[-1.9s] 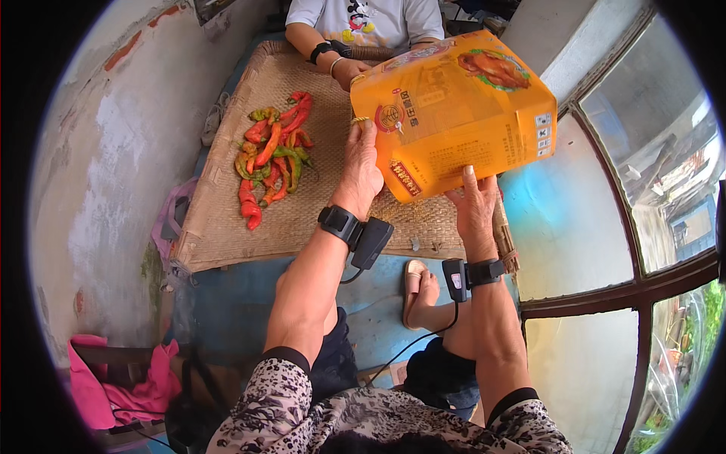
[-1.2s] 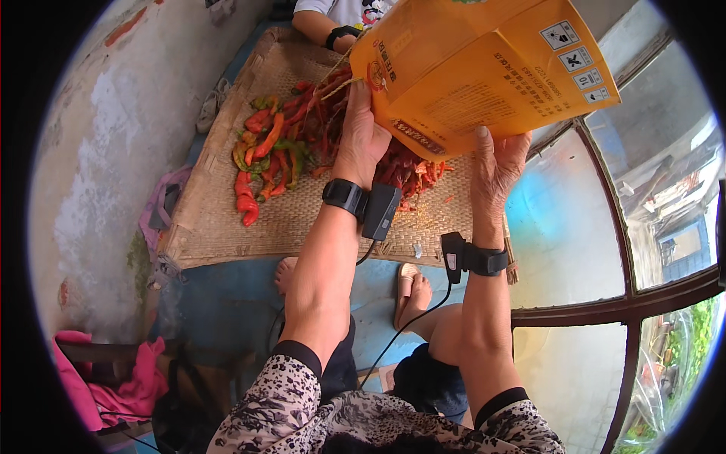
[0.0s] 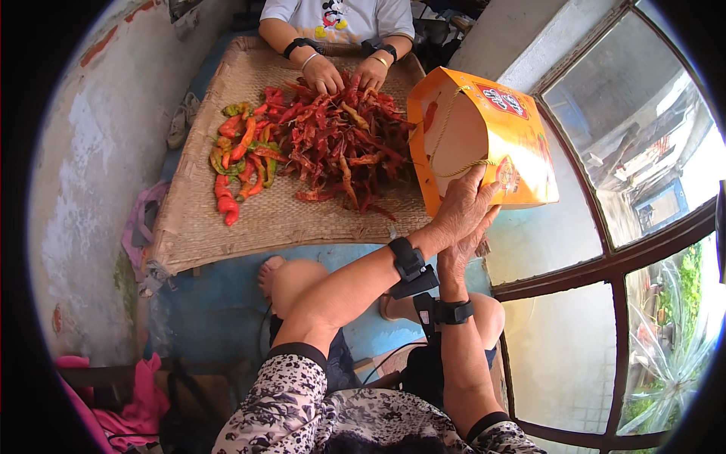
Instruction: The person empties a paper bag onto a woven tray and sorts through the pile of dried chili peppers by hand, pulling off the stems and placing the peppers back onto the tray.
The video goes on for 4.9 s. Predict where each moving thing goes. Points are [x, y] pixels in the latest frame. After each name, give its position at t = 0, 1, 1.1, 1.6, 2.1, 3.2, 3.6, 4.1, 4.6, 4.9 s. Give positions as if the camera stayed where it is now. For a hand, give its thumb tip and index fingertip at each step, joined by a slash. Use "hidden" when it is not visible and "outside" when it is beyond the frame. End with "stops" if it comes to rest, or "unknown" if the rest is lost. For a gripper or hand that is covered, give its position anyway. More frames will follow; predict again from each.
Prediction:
orange paper bag: [482, 142] [452, 108] [465, 108] [536, 190] [486, 212] [479, 217] stops
pair of red chili peppers: hidden hidden hidden hidden [475, 236] [475, 236] [470, 233] [462, 243] [528, 154] [445, 167]
left hand: [497, 180]/[491, 168] [440, 165]/[440, 143] [424, 175]/[429, 159] [409, 228]/[410, 215] [367, 246]/[403, 220] [370, 260]/[383, 234] [368, 259]/[383, 229] [368, 254]/[391, 229] [382, 245]/[408, 227] [391, 239]/[413, 218]
right hand: [446, 205]/[498, 199] [476, 158]/[489, 155] [463, 169]/[476, 162] [534, 225]/[524, 215] [459, 244]/[449, 256] [449, 232]/[450, 222] [467, 242]/[472, 242] [462, 251]/[463, 252] [517, 166]/[517, 166] [441, 175]/[442, 153]

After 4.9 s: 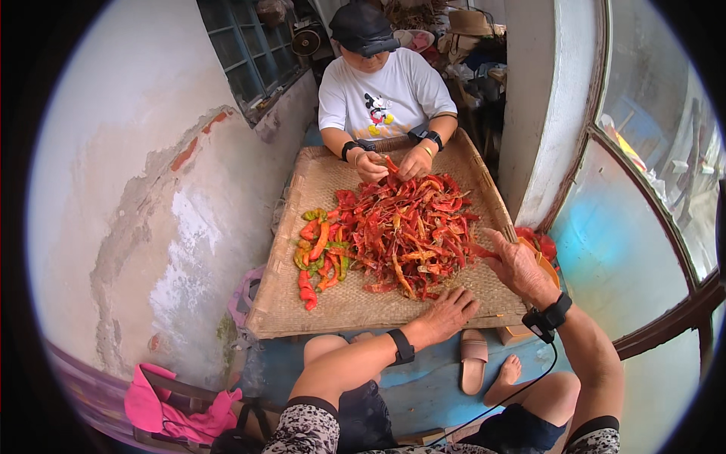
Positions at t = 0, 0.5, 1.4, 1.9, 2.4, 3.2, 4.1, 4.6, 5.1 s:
orange paper bag: [538, 272] [538, 272] [538, 272] [538, 272] [538, 272] [538, 272] [567, 275] [526, 307] [537, 287]
orange dried chili pepper: hidden hidden hidden [396, 282] [423, 229] hidden hidden hidden hidden
left hand: [459, 319]/[477, 298] [445, 320]/[459, 300] [380, 283]/[387, 277] [377, 284]/[377, 279] [416, 236]/[422, 242] [432, 287]/[430, 283] [410, 311]/[413, 303] [399, 321]/[420, 300] [403, 322]/[425, 302]
right hand: [491, 256]/[489, 234] [547, 264]/[551, 253] [400, 239]/[397, 240] [409, 261]/[407, 266] [423, 251]/[429, 255] [576, 254]/[582, 252] [572, 312]/[575, 305] [544, 320]/[549, 318] [536, 318]/[543, 314]

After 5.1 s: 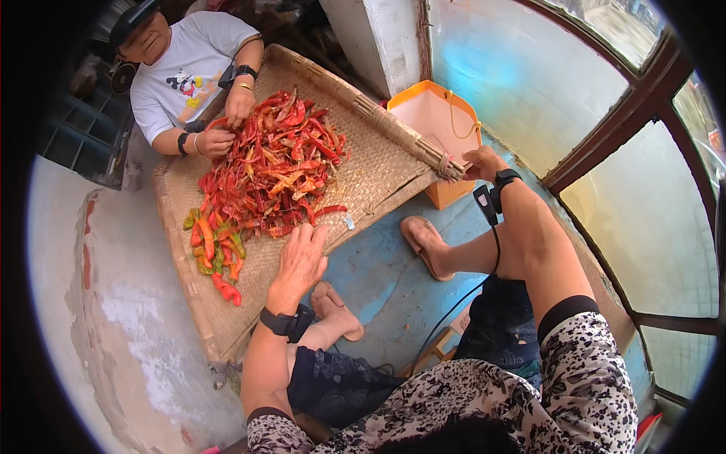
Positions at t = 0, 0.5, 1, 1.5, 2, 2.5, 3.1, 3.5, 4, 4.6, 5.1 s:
orange paper bag: [437, 136] [399, 151] stops
thin red dried chili pepper: hidden hidden hidden hidden [282, 189] [272, 182] [300, 190] [374, 73] hidden hidden hidden
left hand: [322, 256]/[326, 224] [324, 239]/[318, 220] [283, 181]/[276, 181] [293, 202]/[292, 191] [271, 183]/[267, 182] [273, 186]/[268, 184] [299, 195]/[284, 179] [296, 181]/[279, 168] [306, 176]/[296, 176] [273, 184]/[267, 183] [282, 183]/[279, 179]
right hand: [463, 168]/[469, 160] [462, 92]/[469, 83] [309, 181]/[315, 176] [300, 195]/[299, 185] [284, 183]/[283, 180] [267, 165]/[270, 174] [308, 180]/[304, 176] [404, 79]/[400, 73] [346, 148]/[342, 130] [312, 173]/[291, 161] [347, 133]/[341, 121]

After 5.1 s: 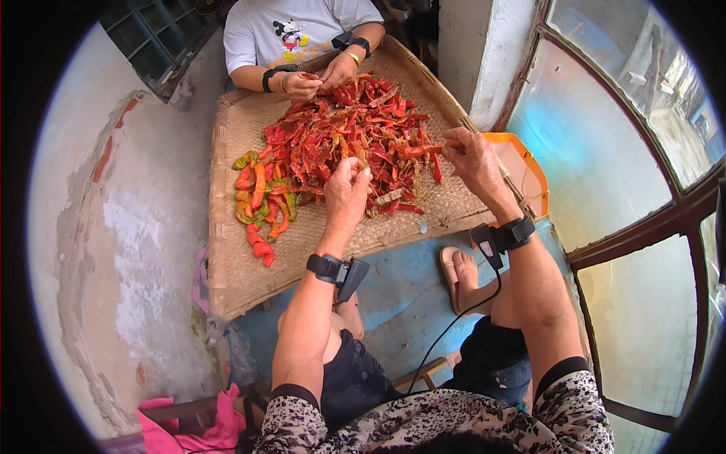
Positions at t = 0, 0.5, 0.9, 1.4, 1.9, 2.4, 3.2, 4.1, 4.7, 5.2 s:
yellow-orange dried chili pepper: [360, 153] [383, 151] [415, 160] hidden hidden hidden hidden hidden hidden hidden
pale yellow dried chili pepper: hidden hidden hidden hidden [362, 148] [339, 164] [358, 138] [413, 155] hidden hidden
dark dried chili pepper: hidden hidden hidden hidden [410, 156] [485, 119] hidden hidden hidden hidden
left hand: [368, 166]/[362, 161] [388, 164]/[386, 155] [415, 179]/[412, 154] [359, 154]/[335, 136] [353, 192]/[349, 181] [333, 185]/[321, 181] [346, 158]/[339, 155] [392, 172]/[386, 163] [375, 181]/[371, 175] [364, 183]/[358, 175]
right hand: [447, 148]/[445, 136] [509, 140]/[511, 130] [421, 170]/[430, 169] [489, 145]/[493, 125] [421, 160]/[415, 150] [497, 115]/[493, 105] [441, 161]/[443, 143] [419, 149]/[415, 163] [496, 141]/[500, 130] [432, 142]/[437, 139]

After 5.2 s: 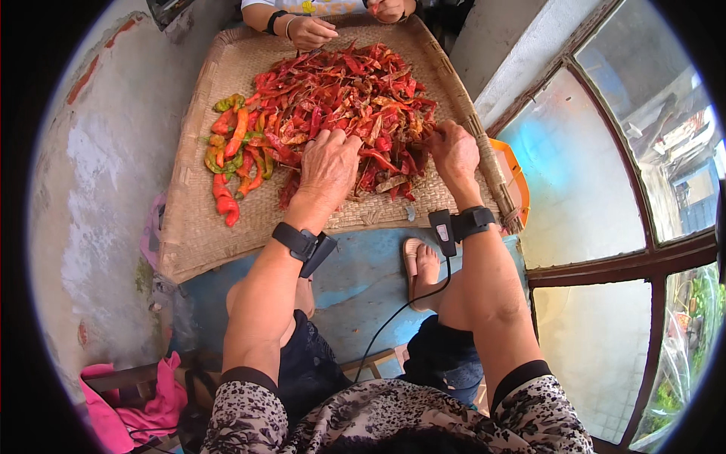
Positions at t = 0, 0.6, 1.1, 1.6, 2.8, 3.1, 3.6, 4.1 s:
broad red dried chili pepper: hidden [378, 115] [385, 141] [440, 129] hidden hidden hidden hidden
dark red dried chili pepper: hidden hidden hidden hidden [410, 130] [450, 108] hidden hidden
left hand: [355, 155]/[351, 145] [361, 127]/[354, 123] [378, 143]/[374, 139] [359, 121]/[357, 117] [389, 172]/[391, 150] [363, 143]/[365, 128] [354, 140]/[356, 125] [363, 163]/[362, 163]
right hand: [434, 132]/[440, 130] [503, 148]/[514, 139] [387, 147]/[389, 145] [425, 136]/[433, 141] [424, 135]/[420, 112] [465, 126]/[464, 109] [492, 141]/[495, 131] [421, 151]/[421, 146]

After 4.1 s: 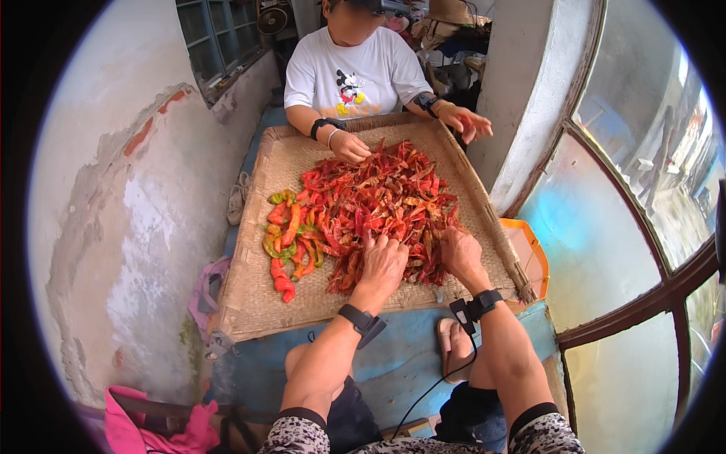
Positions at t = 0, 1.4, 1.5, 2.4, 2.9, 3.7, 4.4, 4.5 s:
red dried chili pepper: hidden [478, 215] [509, 220] hidden hidden hidden hidden hidden
orange-red dried chili pepper: hidden hidden hidden hidden hidden [427, 231] [532, 207] [536, 211]
left hand: [398, 253]/[398, 252] [427, 240]/[425, 240] [424, 243]/[421, 235] [374, 241]/[374, 230] [411, 224]/[405, 214] [399, 223]/[390, 216] [399, 220]/[395, 208] [397, 219]/[394, 208]
right hand: [447, 239]/[447, 234] [481, 208]/[482, 209] [515, 215]/[515, 213] [452, 247]/[454, 237] [418, 241]/[420, 229] [424, 235]/[427, 234] [526, 204]/[520, 206] [533, 207]/[529, 208]

